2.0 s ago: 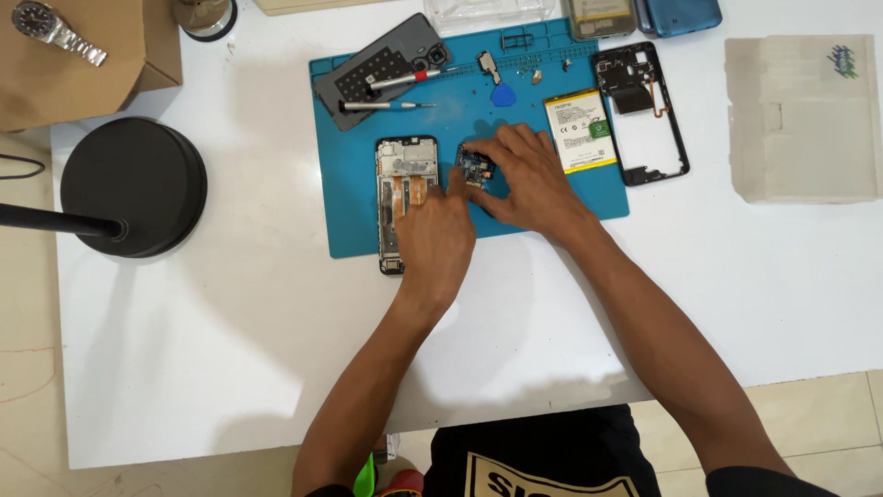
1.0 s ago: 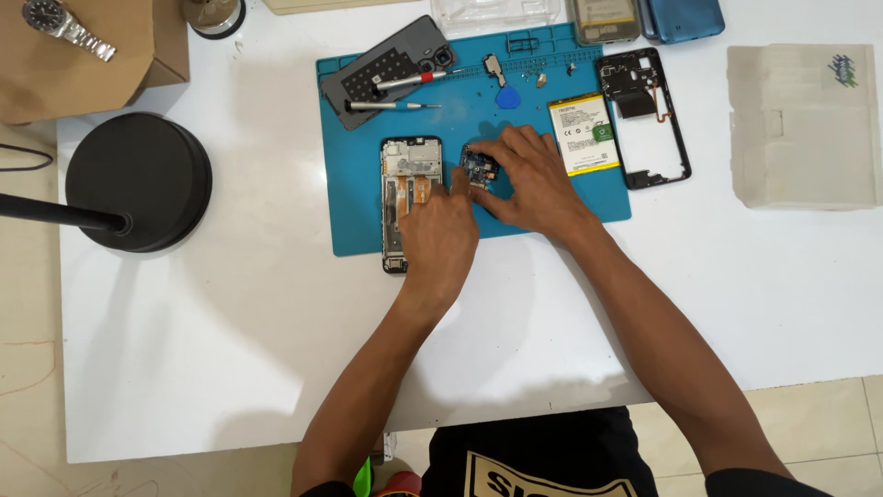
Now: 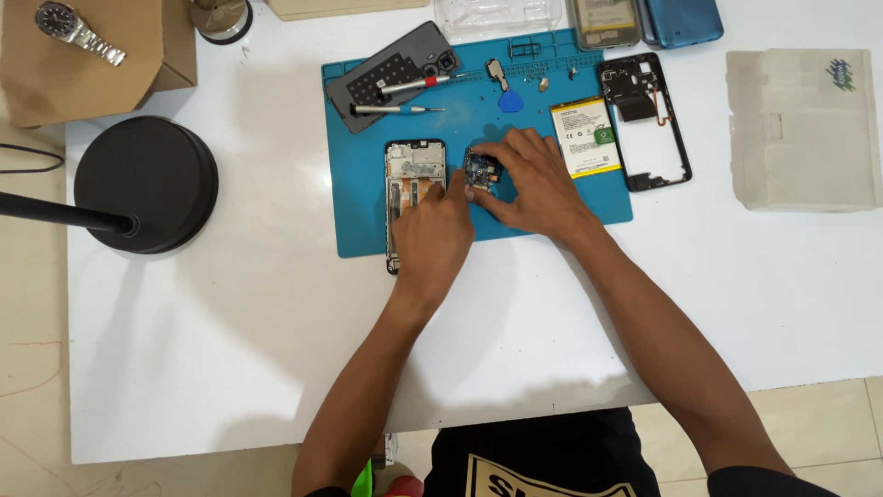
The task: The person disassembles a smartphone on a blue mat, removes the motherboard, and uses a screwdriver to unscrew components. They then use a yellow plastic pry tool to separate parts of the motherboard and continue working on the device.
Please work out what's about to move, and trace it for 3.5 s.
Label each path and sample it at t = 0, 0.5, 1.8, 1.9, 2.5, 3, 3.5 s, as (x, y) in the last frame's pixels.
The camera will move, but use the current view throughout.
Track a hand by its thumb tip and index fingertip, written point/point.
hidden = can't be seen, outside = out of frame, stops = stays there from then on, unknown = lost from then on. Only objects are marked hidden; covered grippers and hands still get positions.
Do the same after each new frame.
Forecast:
yellow plastic pry tool: hidden (470, 179) (444, 175) (443, 178) hidden hidden hidden
left hand: (458, 193)/(457, 170) (471, 189)/(469, 166) (445, 182)/(442, 169) (447, 184)/(444, 170) (439, 186)/(436, 180) stops
right hand: (472, 200)/(477, 153) (489, 159)/(488, 152) (466, 209)/(468, 134) (477, 209)/(472, 130) (463, 198)/(474, 131) (469, 195)/(464, 144) (457, 194)/(462, 146)

